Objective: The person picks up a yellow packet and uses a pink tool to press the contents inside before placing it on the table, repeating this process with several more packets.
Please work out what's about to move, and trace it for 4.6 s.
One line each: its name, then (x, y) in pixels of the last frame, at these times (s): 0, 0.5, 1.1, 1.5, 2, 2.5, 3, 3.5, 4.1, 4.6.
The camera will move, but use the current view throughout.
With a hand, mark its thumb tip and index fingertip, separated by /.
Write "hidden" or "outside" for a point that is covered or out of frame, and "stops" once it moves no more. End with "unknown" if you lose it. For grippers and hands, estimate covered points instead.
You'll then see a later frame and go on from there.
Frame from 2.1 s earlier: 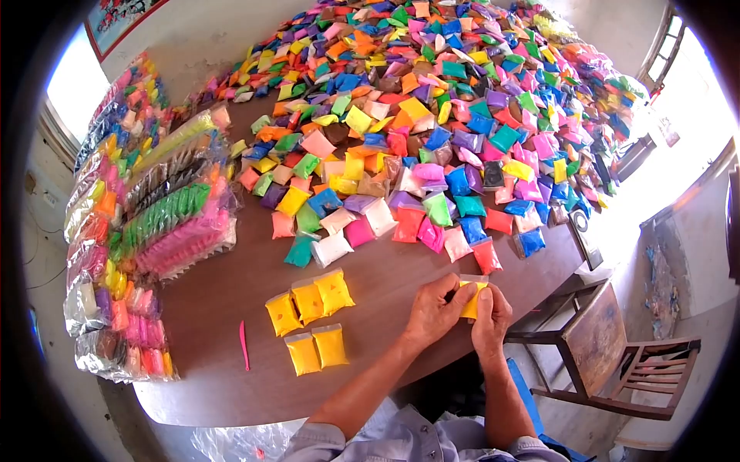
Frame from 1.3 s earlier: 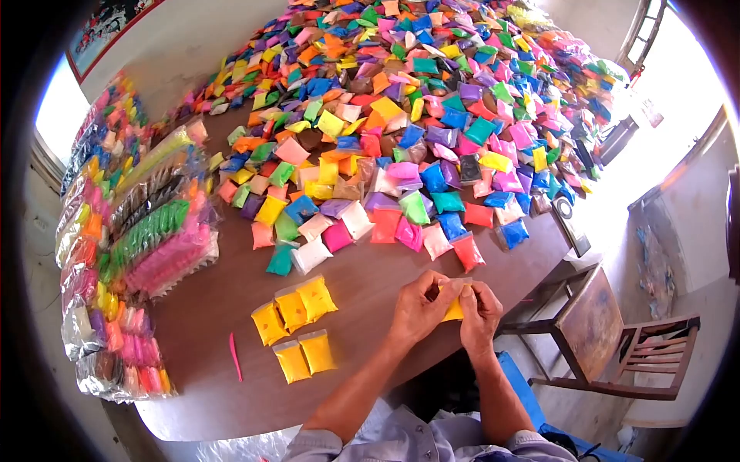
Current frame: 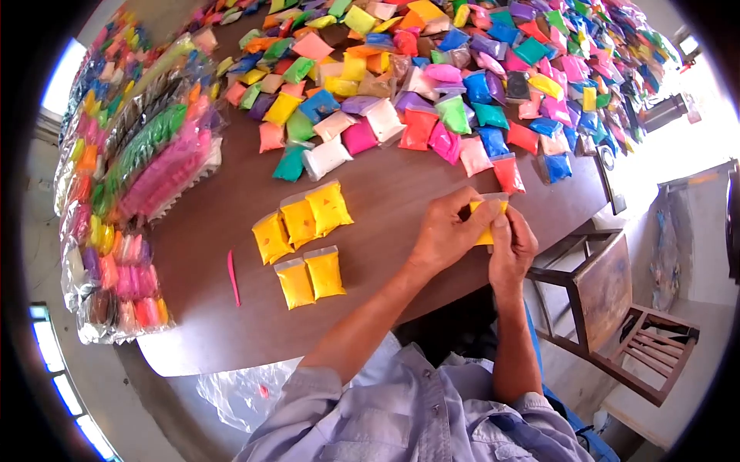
yellow clay packet: (487, 218) (489, 216) (490, 214) (481, 228) (487, 226) (482, 227) (474, 230) (471, 236) stops
left hand: (495, 207)/(486, 211) (485, 190)/(479, 211) (489, 212)/(482, 214) (479, 240)/(469, 244) (483, 243)/(473, 247) (479, 239)/(469, 244) (471, 235)/(463, 237) (467, 232)/(461, 244) (472, 230)/(470, 227) (465, 228)/(460, 227)
right hand: (500, 218)/(496, 208) (495, 220)/(496, 206) (508, 216)/(502, 203) (501, 223)/(493, 219) (504, 225)/(497, 219) (497, 224)/(491, 217) (487, 226)/(484, 218) (487, 232)/(486, 220) (492, 234)/(490, 223) (496, 231)/(492, 223)

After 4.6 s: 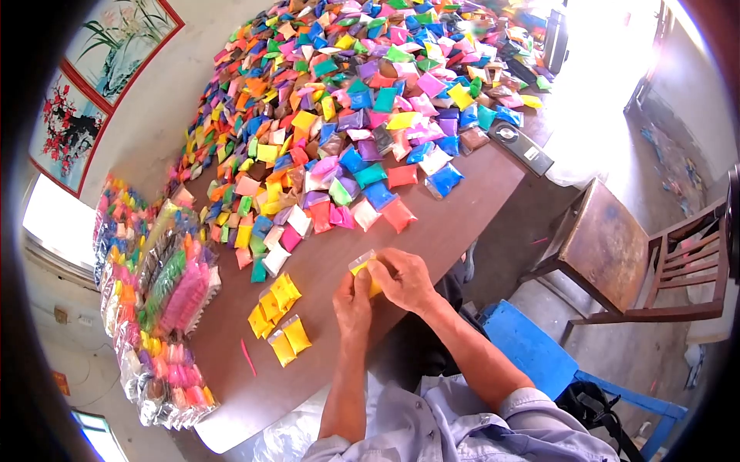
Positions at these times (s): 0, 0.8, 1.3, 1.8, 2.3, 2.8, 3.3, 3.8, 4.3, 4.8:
yellow clay packet: (368, 275) (376, 263) (374, 264) (374, 266) (375, 270) (374, 278) (372, 293) (369, 313) (376, 316) (367, 310)
left hand: (361, 270)/(367, 270) (374, 272)/(378, 283) (369, 273)/(376, 279) (366, 269)/(372, 279) (369, 270)/(371, 276) (358, 272)/(365, 275) (352, 284)/(360, 287) (353, 308)/(358, 307) stops
right hand: (375, 263)/(375, 258) (382, 256)/(384, 252) (380, 259)/(381, 251) (383, 260)/(381, 250) (378, 259)/(376, 253) (377, 264)/(376, 258) (375, 287)/(374, 277) (377, 315)/(369, 300) (378, 318)/(374, 300) (373, 316)/(368, 303)

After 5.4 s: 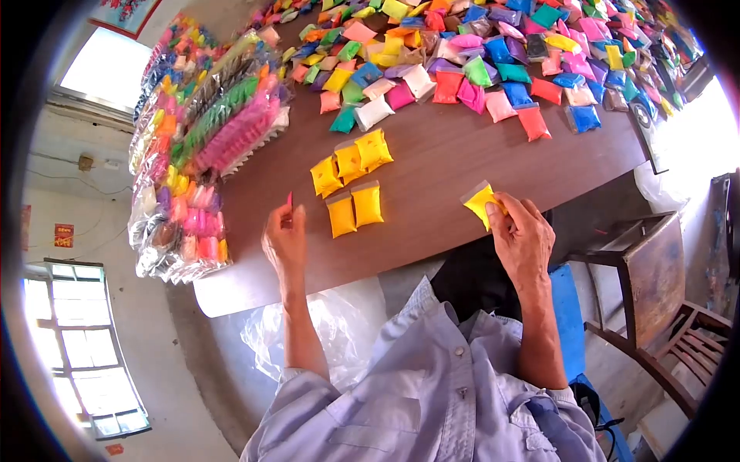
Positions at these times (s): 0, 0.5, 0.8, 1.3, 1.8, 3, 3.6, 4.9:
yellow clay packet: (482, 204) (488, 208) (491, 207) (494, 212) (499, 213) (495, 210) (583, 202) (514, 225)
pink plastic knife tool: (289, 208) (284, 211) (273, 206) (472, 211) (483, 201) (458, 199) (513, 202) (510, 207)
left hand: (297, 208)/(291, 209) (283, 215)/(280, 217) (276, 210)/(276, 215) (472, 218)/(470, 214) (483, 204)/(483, 200) (460, 206)/(457, 205) (518, 203)/(511, 203) (514, 214)/(511, 203)
right hand: (493, 209)/(502, 195) (508, 220)/(513, 208) (508, 235)/(498, 217) (502, 238)/(497, 217) (497, 238)/(499, 218) (497, 239)/(498, 221) (580, 221)/(589, 209) (526, 228)/(526, 223)

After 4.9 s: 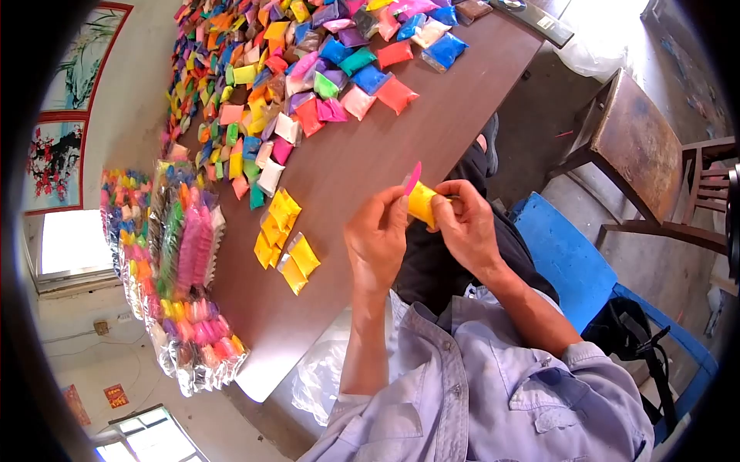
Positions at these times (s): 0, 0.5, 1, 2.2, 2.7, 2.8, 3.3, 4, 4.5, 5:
yellow clay packet: (422, 203) (416, 208) (417, 204) (472, 227) (465, 238) (465, 238) (410, 209) stops
pink plastic knife tool: (408, 189) (384, 191) (383, 198) (478, 155) (429, 152) (420, 152) (389, 213) (383, 208) (381, 196) (371, 214)
left hand: (405, 198)/(401, 189) (382, 198)/(379, 195) (381, 205)/(377, 202) (470, 165)/(465, 157) (432, 166)/(430, 160) (418, 164)/(414, 159) (385, 221)/(381, 219) (380, 215)/(377, 214) (379, 202)/(376, 205) (369, 223)/(364, 224)
right hand: (435, 199)/(436, 193) (425, 207)/(433, 203) (429, 203)/(437, 195) (493, 218)/(472, 151) (483, 224)/(452, 160) (484, 223)/(453, 160) (423, 206)/(427, 196) (420, 211)/(428, 203) stops

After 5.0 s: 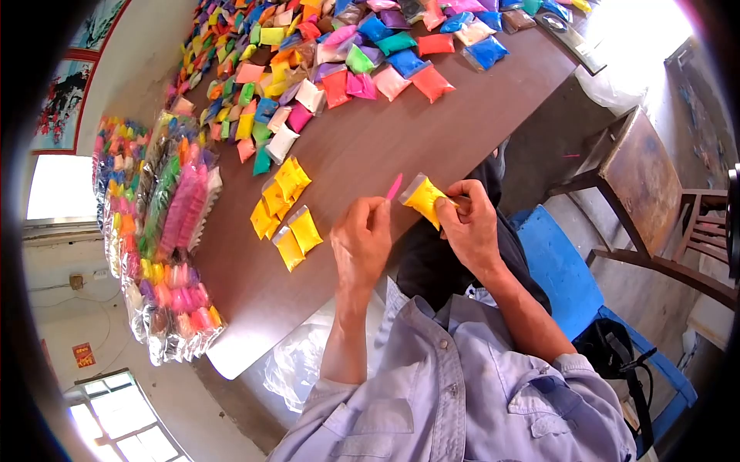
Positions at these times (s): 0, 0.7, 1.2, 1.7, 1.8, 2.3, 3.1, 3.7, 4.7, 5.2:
yellow clay packet: (425, 200) (430, 197) (433, 198) (396, 191) (393, 195) (396, 193) (398, 197) (396, 194) (308, 245) (285, 248)
pink plastic knife tool: (390, 196) (414, 201) (383, 199) (242, 265) (241, 273) (244, 273) (243, 273) stops
left hand: (387, 206)/(381, 206) (410, 211)/(405, 212) (386, 209)/(381, 208) (242, 267)/(244, 270) (241, 274)/(243, 276) (243, 274)/(246, 277) (240, 275)/(243, 277) (240, 276)/(244, 277) stops
right hand: (439, 200)/(449, 196) (449, 193)/(449, 193) (452, 195)/(452, 191) (401, 199)/(407, 191) (402, 196)/(407, 189) (389, 227)/(384, 186) (398, 243)/(387, 189) (403, 221)/(384, 196) (314, 253)/(295, 245) (290, 261)/(273, 251)

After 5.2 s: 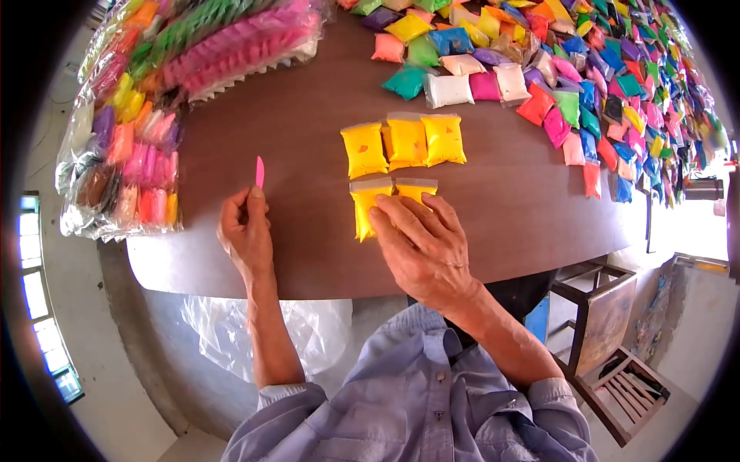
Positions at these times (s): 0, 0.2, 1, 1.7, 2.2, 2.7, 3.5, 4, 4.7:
pink plastic knife tool: (259, 185) (259, 185) (255, 187) hidden hidden hidden (567, 82) stops
blue clay packet: hidden hidden (517, 13) (517, 13) (517, 13) (558, 27) (597, 69) stops
left hand: (255, 187)/(258, 193) (255, 188)/(258, 193) (254, 186)/(256, 195) (562, 89)/(557, 88) (521, 23)/(508, 7) (572, 44)/(560, 19) (529, 19)/(517, 11) (560, 65)/(553, 43) (533, 24)/(529, 13)
right hand: (386, 237)/(379, 212) (386, 240)/(380, 213) (476, 209)/(480, 191) (572, 81)/(539, 68) (542, 76)/(540, 89) (543, 73)/(540, 82) (570, 77)/(549, 87) stops

